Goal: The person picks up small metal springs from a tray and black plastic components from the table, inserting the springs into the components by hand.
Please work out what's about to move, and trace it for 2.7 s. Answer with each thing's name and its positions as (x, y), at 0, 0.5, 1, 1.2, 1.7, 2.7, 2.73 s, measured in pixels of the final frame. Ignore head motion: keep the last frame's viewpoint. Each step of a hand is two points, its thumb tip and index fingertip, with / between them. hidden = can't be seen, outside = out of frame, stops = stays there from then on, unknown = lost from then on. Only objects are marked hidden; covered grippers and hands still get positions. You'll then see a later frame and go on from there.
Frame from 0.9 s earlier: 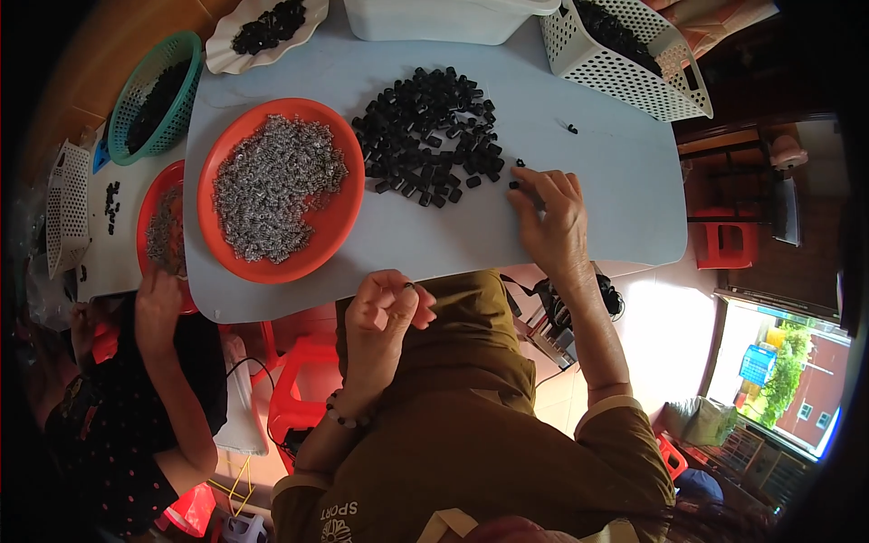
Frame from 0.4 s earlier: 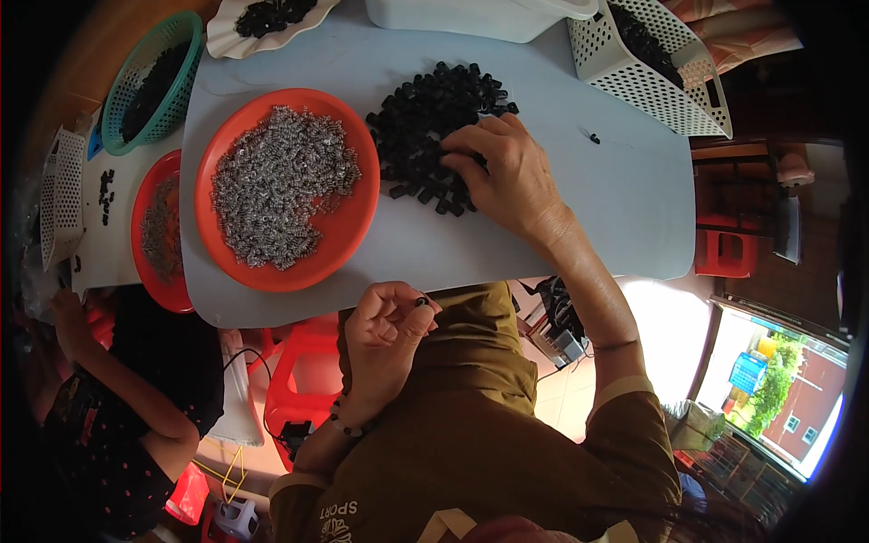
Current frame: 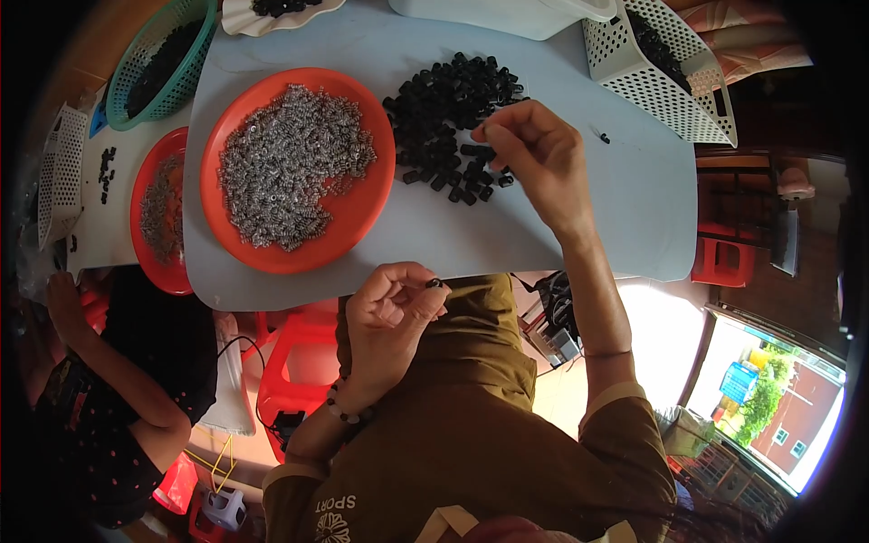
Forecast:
small black plastic component: (434, 284) (466, 326) (472, 353) (475, 359) (482, 337) hidden hidden
small metal spring: (479, 125) (472, 319) hidden hidden hidden hidden hidden
left hand: (437, 296)/(431, 275) (457, 330)/(453, 314) (461, 351)/(462, 344) (454, 358)/(466, 353) (464, 339)/(473, 331) (469, 296)/(451, 250) (463, 293)/(444, 246)
right hand: (499, 129)/(494, 125) (492, 317)/(483, 311) (480, 356)/(493, 349) (477, 361)/(494, 359) (514, 319)/(488, 322) (684, 72)/(686, 67) (694, 55)/(698, 52)

